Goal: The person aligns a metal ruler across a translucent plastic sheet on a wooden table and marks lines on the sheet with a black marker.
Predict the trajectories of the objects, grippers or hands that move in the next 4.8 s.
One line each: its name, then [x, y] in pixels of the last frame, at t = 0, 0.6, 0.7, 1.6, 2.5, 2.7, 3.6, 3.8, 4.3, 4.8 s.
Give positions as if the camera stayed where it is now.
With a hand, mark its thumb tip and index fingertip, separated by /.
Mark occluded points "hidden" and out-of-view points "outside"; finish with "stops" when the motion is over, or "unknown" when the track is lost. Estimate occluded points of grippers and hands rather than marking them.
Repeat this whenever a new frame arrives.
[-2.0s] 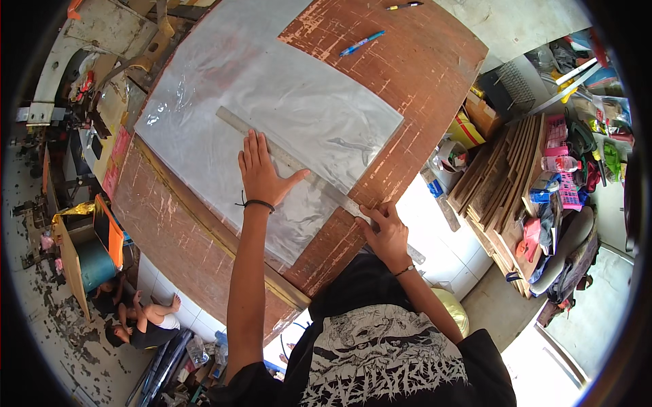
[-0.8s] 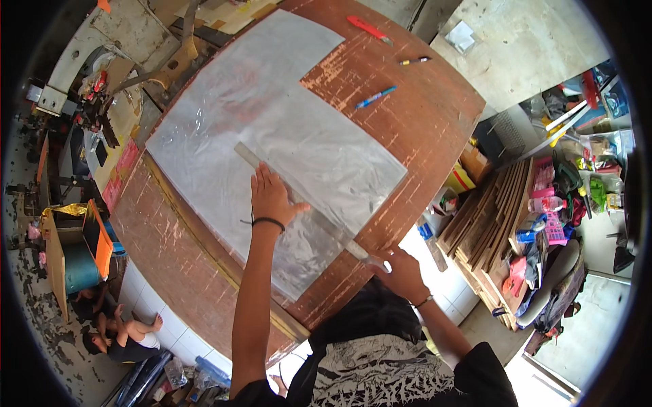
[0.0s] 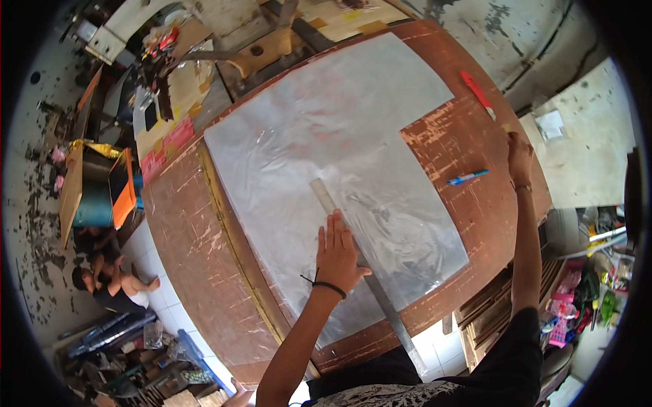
long metal ruler: [367, 272] [368, 263] [371, 262] [368, 269] [361, 275] [352, 274] [490, 227] [480, 228] [477, 229] [464, 244]
black marker: [512, 136] [355, 163] [364, 152] [446, 309] [429, 341] [429, 342] [478, 349] [482, 349] [474, 358] [467, 364]
right hand: [509, 140]/[508, 131] [329, 156]/[331, 163] [343, 146]/[341, 159] [433, 312]/[435, 319] [403, 350]/[410, 351] [403, 349]/[410, 350] [457, 342]/[459, 354] [458, 341]/[460, 354] [450, 345]/[452, 358] [445, 351]/[447, 364]

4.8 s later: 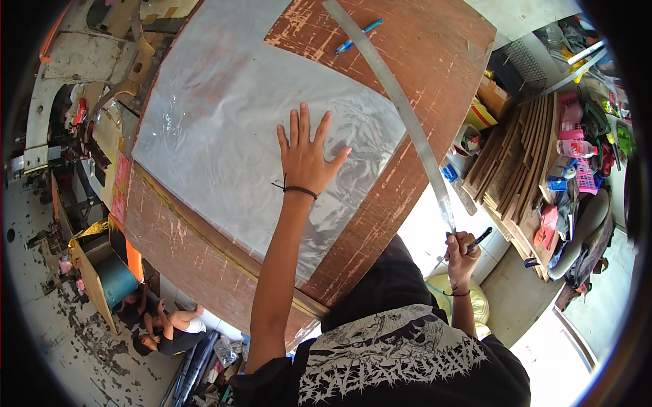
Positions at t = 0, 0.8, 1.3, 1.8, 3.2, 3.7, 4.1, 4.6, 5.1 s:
long metal ruler: [404, 108] [409, 113] [326, 192] [323, 199] [312, 194] [315, 194] [314, 192] [311, 189] [313, 185]
black marker: [477, 241] [480, 243] [425, 257] [418, 247] [405, 220] [408, 222] [410, 222] [411, 221] [420, 219]
right hand: [449, 233]/[460, 248] [453, 232]/[465, 249] [406, 256]/[414, 256] [403, 250]/[422, 257] [391, 236]/[412, 244] [393, 238]/[414, 245] [393, 238]/[416, 245] [394, 236]/[413, 244] [401, 233]/[416, 240]

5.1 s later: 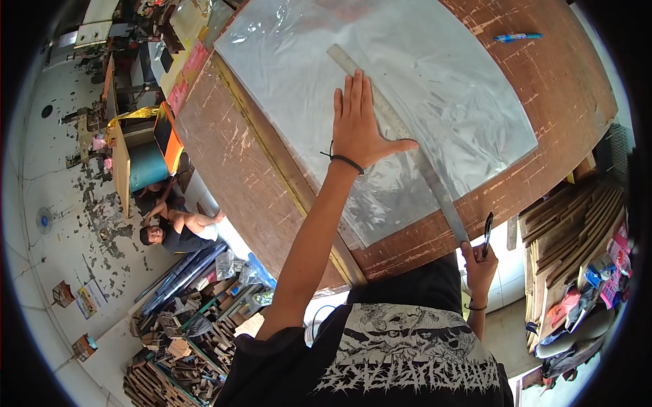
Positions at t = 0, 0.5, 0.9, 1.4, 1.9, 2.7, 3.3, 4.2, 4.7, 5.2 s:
black marker: [487, 236] [478, 235] [475, 235] [477, 234] [479, 234] [480, 233] [475, 233] [434, 44] [361, 19] [358, 22]
right hand: [464, 239]/[473, 253] [458, 241]/[470, 257] [456, 242]/[471, 258] [457, 242]/[473, 258] [458, 242]/[473, 258] [460, 239]/[473, 255] [458, 241]/[471, 257] [396, 44]/[398, 47] [342, 32]/[355, 32] [339, 34]/[353, 32]

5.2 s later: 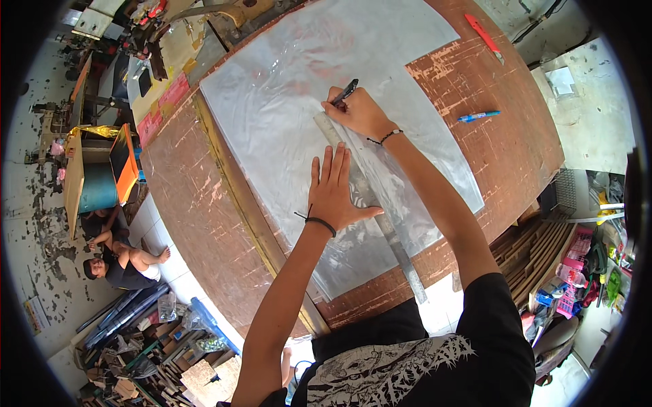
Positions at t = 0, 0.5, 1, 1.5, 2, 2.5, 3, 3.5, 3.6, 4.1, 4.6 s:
long metal ruler: [376, 206] [377, 206] [375, 204] [376, 203] [381, 207] [383, 212] [498, 106] [470, 65] [466, 58] [462, 45] [474, 48]
black marker: [343, 95] [340, 104] [345, 104] [344, 97] [446, 169] [439, 297] [532, 251] [532, 136] [528, 127] [533, 119] [538, 124]
right hand: [325, 104]/[336, 104] [323, 107]/[333, 108] [325, 106]/[333, 105] [325, 103]/[334, 102] [427, 157]/[421, 154] [422, 297]/[433, 295] [513, 252]/[531, 232] [518, 134]/[522, 133] [514, 126]/[516, 119] [518, 117]/[519, 112] [523, 122]/[524, 118]

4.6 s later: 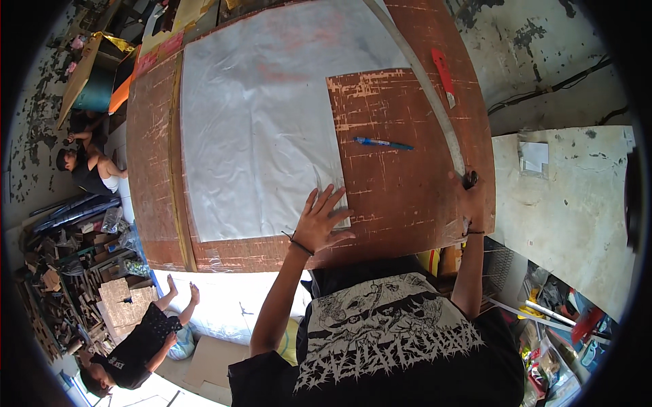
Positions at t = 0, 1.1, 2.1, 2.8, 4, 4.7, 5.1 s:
long metal ruler: [426, 81] [363, 95] [344, 86] hidden [337, 92] [331, 85] [330, 85]
black marker: [470, 180] [459, 154] [444, 71] [445, 68] [345, 91] [342, 93] [338, 91]
left hand: [352, 229]/[348, 210] [327, 180]/[312, 156] [260, 118]/[254, 108] unknown
right hand: [449, 170]/[456, 168] [445, 151]/[446, 152] [437, 73]/[441, 70] [444, 76]/[451, 63] [354, 97]/[350, 81] [354, 92]/[336, 79] [349, 91]/[338, 81]

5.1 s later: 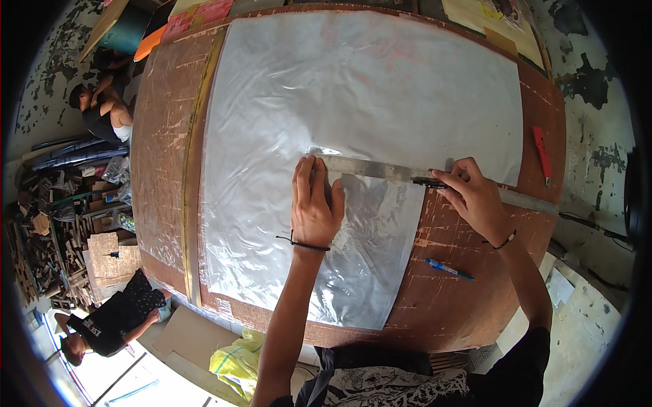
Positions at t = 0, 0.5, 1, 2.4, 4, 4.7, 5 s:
black marker: [431, 183] [433, 187] [435, 189] [437, 199] [432, 198] stops
left hand: [336, 179]/[319, 158] [332, 181]/[328, 160] [326, 181]/[318, 161] [329, 184]/[322, 162] [325, 183]/[319, 160] [319, 186]/[322, 161] [326, 186]/[322, 162]
right hand: [443, 187]/[437, 170] [443, 192]/[437, 172] [447, 191]/[446, 171] [449, 199]/[448, 175] [446, 195]/[444, 172] [445, 194]/[440, 171] [441, 198]/[440, 172]

